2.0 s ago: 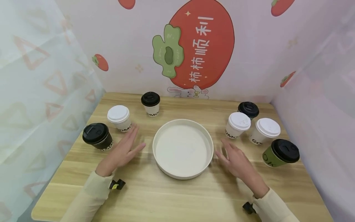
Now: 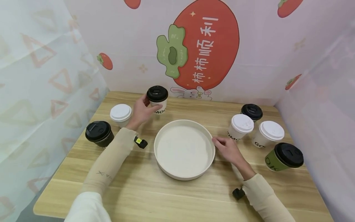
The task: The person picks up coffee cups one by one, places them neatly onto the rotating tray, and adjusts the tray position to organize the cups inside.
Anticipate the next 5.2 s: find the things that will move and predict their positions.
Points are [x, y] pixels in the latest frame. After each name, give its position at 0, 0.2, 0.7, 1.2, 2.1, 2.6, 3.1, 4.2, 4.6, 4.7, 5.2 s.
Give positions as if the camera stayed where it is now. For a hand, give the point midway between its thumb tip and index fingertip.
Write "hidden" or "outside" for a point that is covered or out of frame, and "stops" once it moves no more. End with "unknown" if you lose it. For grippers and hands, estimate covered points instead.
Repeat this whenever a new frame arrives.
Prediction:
white cup with black lid: [158, 100] [161, 101] [165, 117] [169, 124] [170, 132] [174, 132] stops
white cup with white lid: [122, 116] [122, 116] [122, 116] [122, 116] [122, 116] [122, 116] [122, 117] [142, 126] [154, 135] [155, 137] [160, 139]
left hand: [158, 100] [160, 101] [163, 117] [167, 124] [162, 130] [129, 132] [124, 119] [145, 127] [157, 136] [158, 137] [163, 139]
right hand: [213, 139] [213, 139] [212, 139] [212, 139] [212, 140] [213, 140] [213, 141] [209, 134] [206, 131] [206, 131] [209, 136]

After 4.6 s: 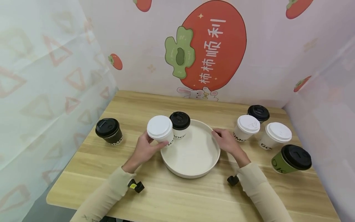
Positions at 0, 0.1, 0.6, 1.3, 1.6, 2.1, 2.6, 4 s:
white cup with white lid: [161, 131] [162, 132] [167, 135] [172, 133] [173, 133] [195, 124] stops
black cup with black lid: [110, 131] [110, 131] [110, 131] [110, 131] [110, 131] [110, 131] [110, 131] [132, 128]
left hand: [163, 134] [165, 135] [169, 137] [171, 135] [169, 136] [138, 148] [110, 147] [133, 128]
right hand: [212, 131] [212, 131] [214, 136] [217, 140] [216, 139] [213, 129] [215, 137] [213, 130]

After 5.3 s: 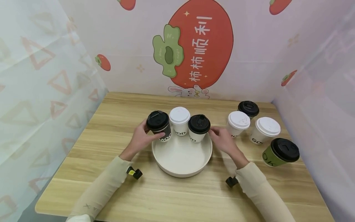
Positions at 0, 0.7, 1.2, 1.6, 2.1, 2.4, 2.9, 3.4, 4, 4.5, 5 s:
black cup with black lid: [159, 126] [163, 130] [164, 129] [164, 132] [161, 139] [169, 156] stops
white cup with white lid: [237, 124] [237, 124] [237, 124] [237, 124] [237, 124] [236, 124] [227, 123] [212, 127] [203, 129] [200, 129] [192, 126]
left hand: [160, 126] [164, 131] [165, 133] [163, 136] [155, 143] [148, 137] [162, 128] [157, 130] [154, 137] [153, 140] [153, 126]
right hand: [209, 130] [207, 129] [228, 137] [239, 133] [237, 128] [236, 127] [225, 126] [212, 130] [203, 131] [200, 131] [219, 132]

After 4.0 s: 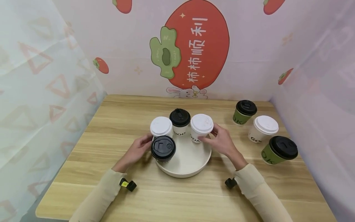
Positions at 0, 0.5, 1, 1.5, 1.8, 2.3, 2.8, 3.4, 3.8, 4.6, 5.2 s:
white cup with white lid: [201, 128] [197, 128] [184, 119] stops
green cup with black lid: [279, 150] [279, 150] [279, 150] [279, 150] [279, 150] [279, 150] [280, 149] [260, 143] [219, 138] [187, 138] [182, 136]
left hand: [153, 138] [152, 141] [152, 127] [160, 127] [159, 128] [155, 134] [153, 136] stops
right hand: [202, 131] [198, 131] [218, 131] [248, 151] [264, 162] [283, 163] [278, 157] [259, 151] [220, 145] [189, 144] [183, 142]

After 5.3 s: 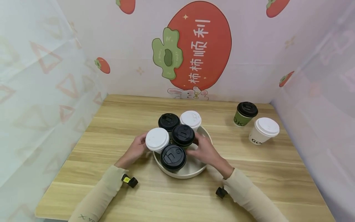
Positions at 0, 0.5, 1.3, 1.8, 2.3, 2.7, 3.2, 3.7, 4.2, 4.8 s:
white cup with white lid: [264, 131] [264, 131] [264, 131] [264, 131] [261, 129] [245, 124] [211, 124] [206, 128] [204, 131] [200, 126]
right hand: [184, 143] [185, 144] [229, 144] [261, 141] [256, 137] [240, 132] [209, 131] [202, 136] [201, 138] [237, 130]

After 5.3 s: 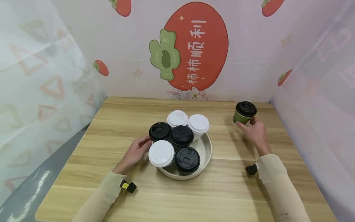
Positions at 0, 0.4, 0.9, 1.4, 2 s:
green cup with black lid: [244, 113] [244, 113] [238, 115] [217, 128] [205, 137]
right hand: [244, 119] [242, 115] [237, 118] [219, 132] [206, 142]

